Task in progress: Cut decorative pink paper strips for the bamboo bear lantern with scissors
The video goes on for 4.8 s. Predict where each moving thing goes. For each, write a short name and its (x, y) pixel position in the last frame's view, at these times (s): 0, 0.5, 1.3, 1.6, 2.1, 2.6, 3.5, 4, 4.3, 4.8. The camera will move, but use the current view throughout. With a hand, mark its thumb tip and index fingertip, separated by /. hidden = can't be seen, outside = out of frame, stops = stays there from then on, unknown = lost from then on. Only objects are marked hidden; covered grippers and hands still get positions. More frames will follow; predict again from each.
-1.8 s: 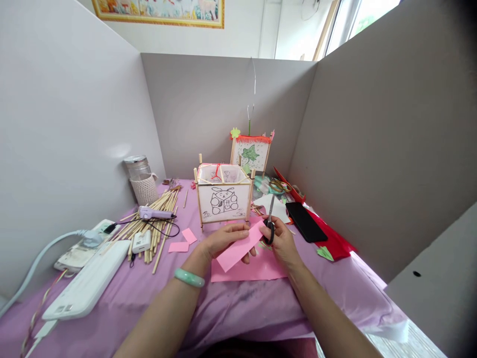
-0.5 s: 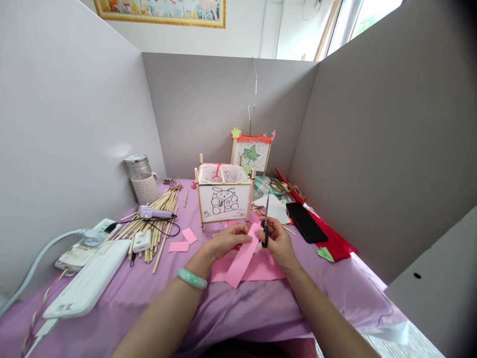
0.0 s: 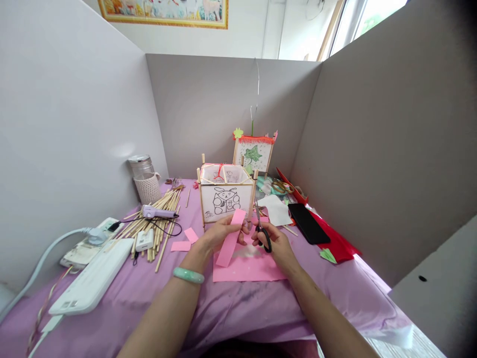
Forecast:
black-handled scissors: (260, 228) (260, 231) (261, 233) (282, 222) (267, 230) (267, 228) (255, 238) stops
long pink paper strip: (231, 238) (228, 241) (238, 221) (248, 219) (231, 253) (231, 248) (223, 245) stops
left hand: (245, 227)/(246, 225) (244, 222)/(244, 225) (228, 205)/(235, 200) (225, 204)/(240, 210) (254, 245)/(253, 239) (253, 232)/(252, 237) (245, 223)/(243, 230) stops
right hand: (257, 232)/(255, 224) (251, 238)/(252, 223) (253, 240)/(256, 231) (270, 224)/(276, 218) (258, 236)/(260, 225) (256, 233)/(257, 224) (248, 249)/(249, 233) stops

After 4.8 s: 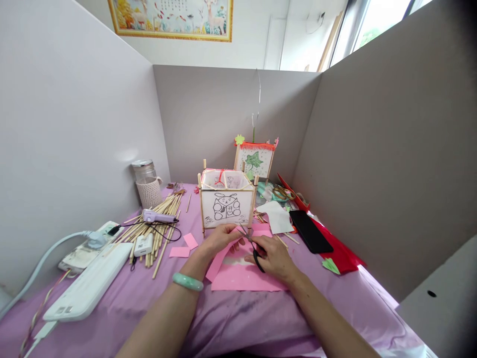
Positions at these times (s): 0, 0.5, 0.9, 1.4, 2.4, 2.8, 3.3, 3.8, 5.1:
left hand: (246, 232)/(244, 239) (246, 232)/(244, 238) (245, 232)/(244, 238) (245, 232)/(244, 239) (246, 231)/(243, 235) (246, 233)/(244, 235) (246, 233)/(243, 236) (243, 227)/(240, 229) (244, 228)/(240, 231)
right hand: (247, 257)/(249, 240) (247, 256)/(249, 243) (247, 256)/(249, 242) (248, 255)/(250, 243) (247, 255)/(249, 243) (249, 252)/(250, 243) (249, 251)/(250, 243) (248, 254)/(251, 242) (249, 252)/(254, 249)

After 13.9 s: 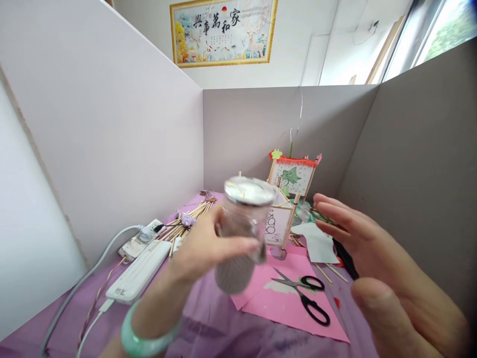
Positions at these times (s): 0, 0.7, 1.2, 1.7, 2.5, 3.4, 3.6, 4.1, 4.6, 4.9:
black-handled scissors: (300, 290) (300, 290) (300, 290) (300, 290) (301, 289) (312, 267) (308, 266) (301, 272) (288, 267) (286, 268)
long pink paper strip: (248, 288) (248, 288) (248, 288) (248, 288) (249, 295) (264, 270) (264, 269) (259, 269) (256, 273) (255, 273)
lidded glass cup with pink sleeve: (241, 235) (198, 185) (194, 188) (191, 191) stops
left hand: (257, 243)/(249, 213) (204, 186)/(195, 178) unknown
right hand: (349, 279)/(328, 214) (337, 278)/(327, 257) (334, 281)/(324, 267) (326, 286)/(323, 281) (315, 304)/(307, 286) (317, 278)/(306, 256) (310, 278)/(299, 257) (294, 282)/(286, 259) (281, 284)/(280, 260) (279, 283)/(279, 257)

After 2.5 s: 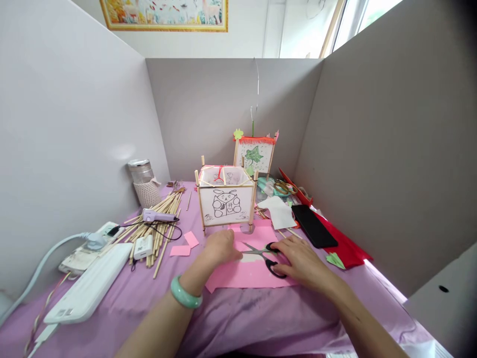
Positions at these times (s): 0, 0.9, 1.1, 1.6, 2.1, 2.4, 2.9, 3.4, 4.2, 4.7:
black-handled scissors: (265, 255) (270, 235) (268, 234) (262, 241) (252, 239) stops
long pink paper strip: (218, 272) (225, 248) (225, 248) (220, 249) (217, 253) (217, 253) (217, 254) (216, 253) (217, 253) (219, 250)
left hand: (238, 255)/(233, 242) (244, 228)/(242, 233) (243, 225)/(243, 232) (239, 222)/(239, 230) (242, 225)/(241, 232) (242, 226)/(242, 233) (243, 228)/(242, 235) (242, 227)/(242, 234) (241, 228)/(242, 235) (239, 226)/(239, 232)
right hand: (275, 264)/(269, 251) (273, 243)/(266, 226) (268, 244)/(261, 229) (257, 251)/(250, 232) (246, 255)/(245, 235) stops

